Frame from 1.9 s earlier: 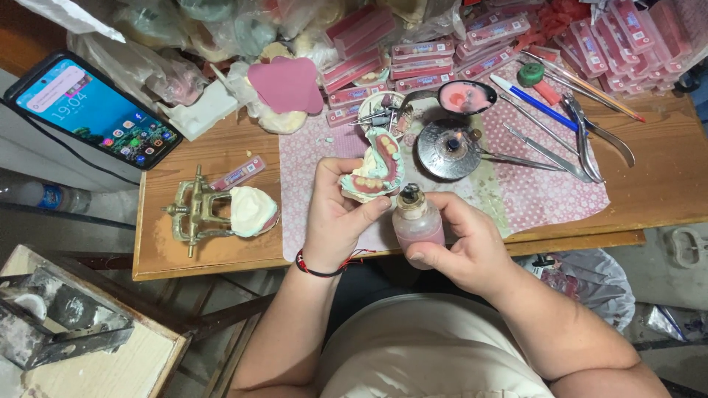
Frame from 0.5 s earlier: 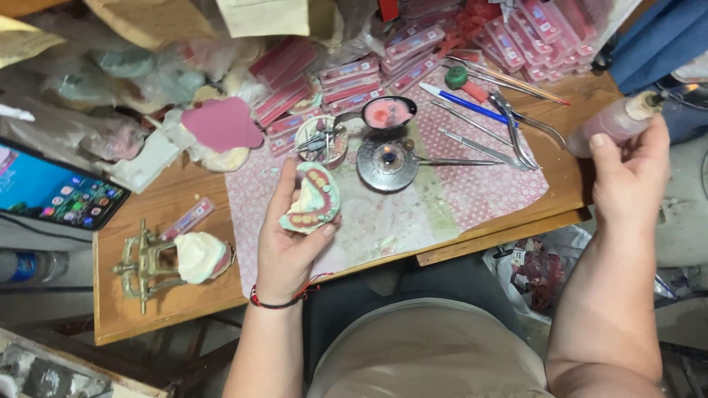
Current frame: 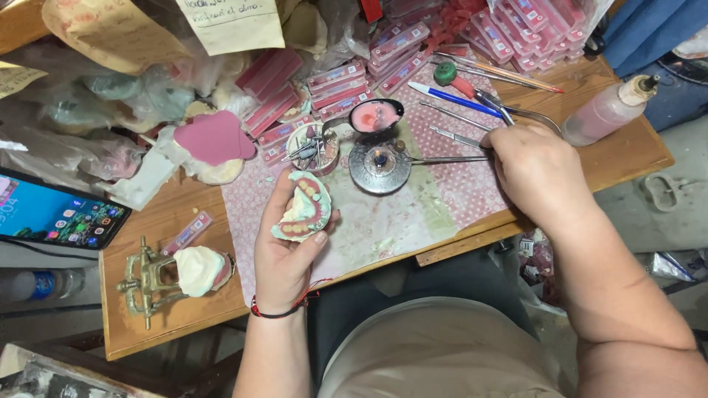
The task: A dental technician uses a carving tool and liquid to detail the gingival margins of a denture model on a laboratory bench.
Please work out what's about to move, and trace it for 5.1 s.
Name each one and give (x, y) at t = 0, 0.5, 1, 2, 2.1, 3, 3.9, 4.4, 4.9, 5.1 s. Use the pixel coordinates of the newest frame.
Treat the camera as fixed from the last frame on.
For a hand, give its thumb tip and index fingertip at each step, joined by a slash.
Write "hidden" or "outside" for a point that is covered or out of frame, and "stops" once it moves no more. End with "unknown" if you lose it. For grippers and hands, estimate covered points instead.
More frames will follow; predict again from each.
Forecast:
lower denture on pale green plaster model: (303, 207) (303, 205) (298, 208) (287, 206) (288, 207) (288, 205) (292, 205) (288, 203) (286, 205) (280, 207)
flat steel carving scalpel: (469, 142) (475, 139) (432, 191) (374, 229) (372, 228) (368, 228) (374, 224) (374, 222) (491, 205) (559, 205)
left hand: (322, 234)/(288, 177) (324, 233)/(285, 175) (319, 236)/(282, 177) (311, 229)/(259, 176) (312, 228)/(258, 177) stops
right hand: (499, 151)/(490, 144) (511, 156)/(500, 145) (418, 221)/(429, 182) (349, 226)/(364, 218) (349, 225)/(364, 217) (344, 222)/(358, 222) (352, 216)/(363, 218) (366, 215)/(366, 216) (464, 206)/(479, 199) (519, 201)/(541, 207)

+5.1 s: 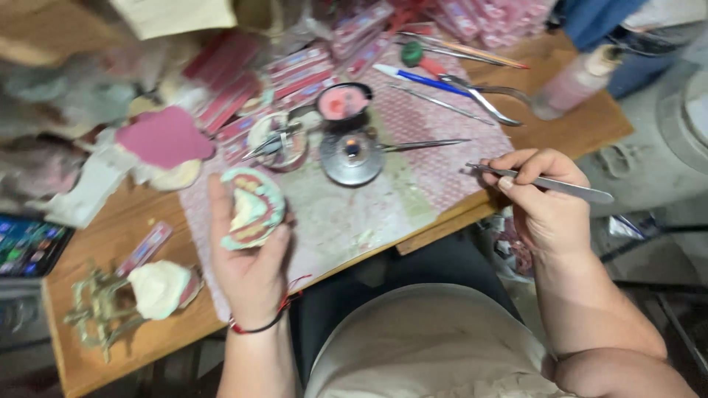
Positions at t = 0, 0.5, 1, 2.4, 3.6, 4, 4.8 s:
lower denture on pale green plaster model: (250, 209) (245, 209) (245, 208) (261, 210) (279, 223) (281, 217) (281, 210)
plastic torch bottle with pink liquid: (574, 84) (574, 84) (574, 84) (574, 84) (574, 84) (564, 102) (350, 241)
flat steel carving scalpel: (540, 181) (569, 169) (562, 194) (499, 186) (592, 141) (573, 142) (395, 242)
left hand: (286, 228)/(216, 181) (279, 225)/(207, 181) (280, 226)/(208, 182) (294, 235)/(243, 183) (313, 246)/(269, 211) (311, 245)/(274, 207) (314, 233)/(268, 200)
right hand: (499, 181)/(522, 185) (533, 167)/(550, 170) (540, 175)/(534, 156) (464, 177)/(484, 187) (584, 113)/(623, 114) (541, 111)/(581, 109) (348, 264)/(387, 243)

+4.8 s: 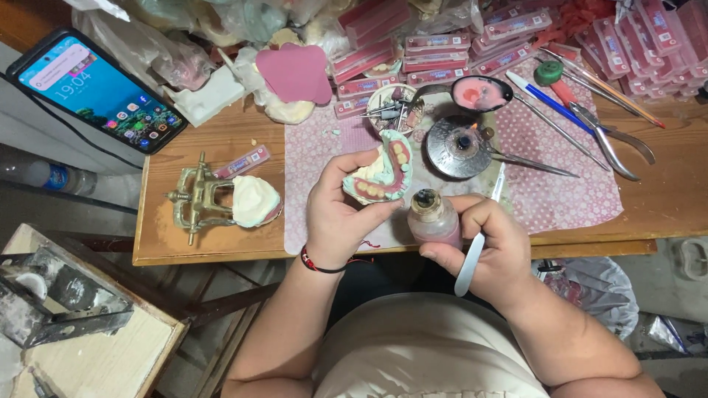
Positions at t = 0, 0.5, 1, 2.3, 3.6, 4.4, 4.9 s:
plastic torch bottle with pink liquid: (434, 224) (556, 186) (707, 156) (688, 165) stops
flat steel carving scalpel: (479, 241) (600, 223) outside (482, 203) (471, 209) (466, 213) (486, 206)
left hand: (402, 203)/(372, 159) (399, 206)/(361, 145) (403, 210)/(374, 141) (407, 210)/(372, 140) stops
right hand: (423, 244)/(470, 239) (539, 198)/(595, 206) (682, 165)/outside (448, 196)/(469, 193) (436, 196)/(454, 200) (437, 199)/(451, 205) (465, 199)/(473, 200)

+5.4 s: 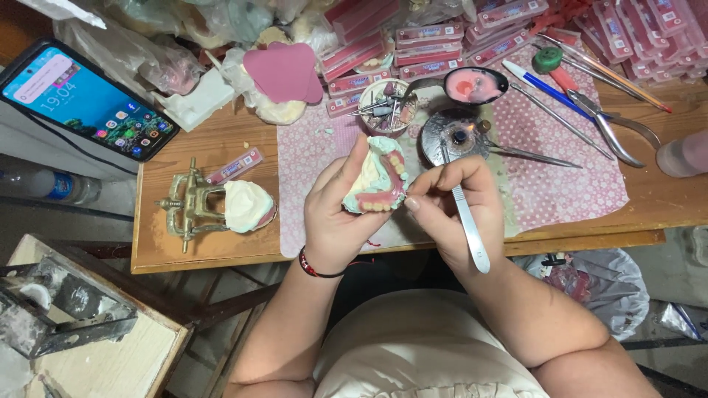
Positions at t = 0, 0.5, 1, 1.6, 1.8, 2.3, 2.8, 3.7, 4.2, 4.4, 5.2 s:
lower denture on pale green plaster model: (377, 178) (374, 178) (335, 168) (309, 196) (316, 196) (347, 200) (373, 204) (354, 203) stops
flat steel carving scalpel: (465, 214) (510, 215) outside (380, 280) (437, 250) (657, 269) outside (509, 178) (510, 180) (513, 190) (513, 190)
left hand: (392, 197)/(359, 141) (394, 205)/(357, 144) (365, 194)/(317, 132) (340, 224)/(295, 171) (345, 225)/(304, 172) (376, 230)/(344, 177) (385, 236)/(374, 183) (355, 234)/(345, 172) (353, 232)/(341, 170) (352, 232)/(340, 170) (359, 231)/(339, 164)
right hand: (413, 200)/(446, 185) (446, 208)/(492, 199) (703, 273)/outside (347, 307)/(363, 247) (392, 272)/(423, 222) (585, 248)/(704, 202) outside (535, 199)/(521, 201) (536, 179)/(535, 189) (470, 204)/(486, 198) (386, 218)/(377, 174)

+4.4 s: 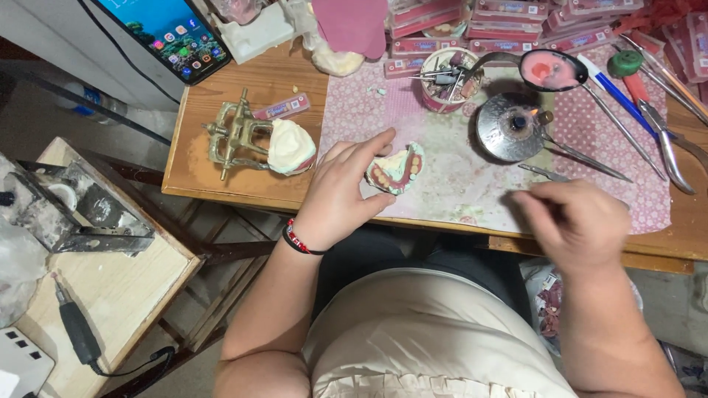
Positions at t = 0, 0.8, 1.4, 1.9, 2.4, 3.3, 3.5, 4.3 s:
small pink plastic denture teeth case: (281, 108) (281, 108) (281, 108) (281, 108) (290, 106) hidden hidden (352, 119)
left hand: (388, 198)/(392, 133) (395, 199)/(392, 127) (395, 196)/(396, 136) (293, 147)/(292, 136) (257, 92)/(264, 100) (341, 114)/(343, 132) (331, 116)/(332, 136) (320, 104)/(323, 92)
right hand: (513, 195)/(532, 193) (426, 191)/(430, 144) (426, 189)/(433, 140) (434, 188)/(445, 146) (440, 184)/(450, 148) (372, 133)/(389, 130) (371, 131)/(382, 126) (375, 90)/(363, 95)

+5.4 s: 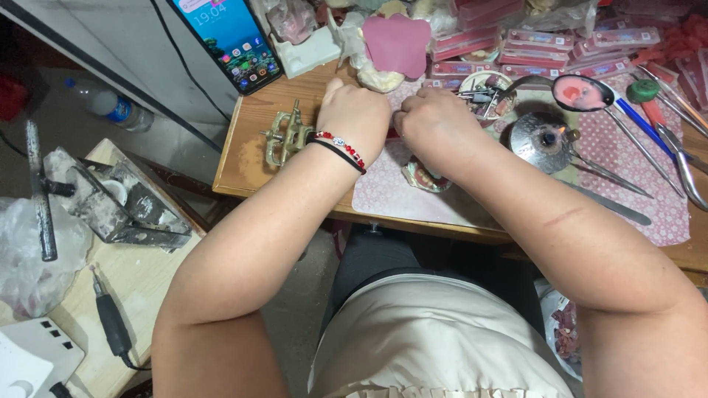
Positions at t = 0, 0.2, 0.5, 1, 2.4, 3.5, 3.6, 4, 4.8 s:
lower denture on pale green plaster model: (425, 177) (425, 177) (425, 177) (425, 177) (425, 177) (420, 196) (410, 198) (404, 185) hidden
brass articulator with upper denture cast: (290, 137) (290, 137) (290, 137) (290, 137) (323, 157) (397, 165) (392, 155) (391, 138) (423, 170)
small pink plastic denture teeth case: (393, 133) (395, 132) (389, 133) hidden (408, 123) stops
left hand: (367, 112)/(375, 127) (367, 117)/(374, 129) (362, 122)/(369, 132) (363, 120)/(372, 130) (335, 191)/(344, 120) (396, 197)/(396, 119) (377, 178)/(387, 105) (376, 165)/(387, 95) (417, 200)/(442, 165)
right hand: (406, 125)/(411, 133) (410, 121)/(413, 129) (404, 134)/(403, 131) (397, 134)/(398, 134) (493, 189)/(507, 181) (423, 227)/(441, 149) (418, 227)/(430, 157) (409, 212)/(428, 146) (407, 215)/(441, 131)

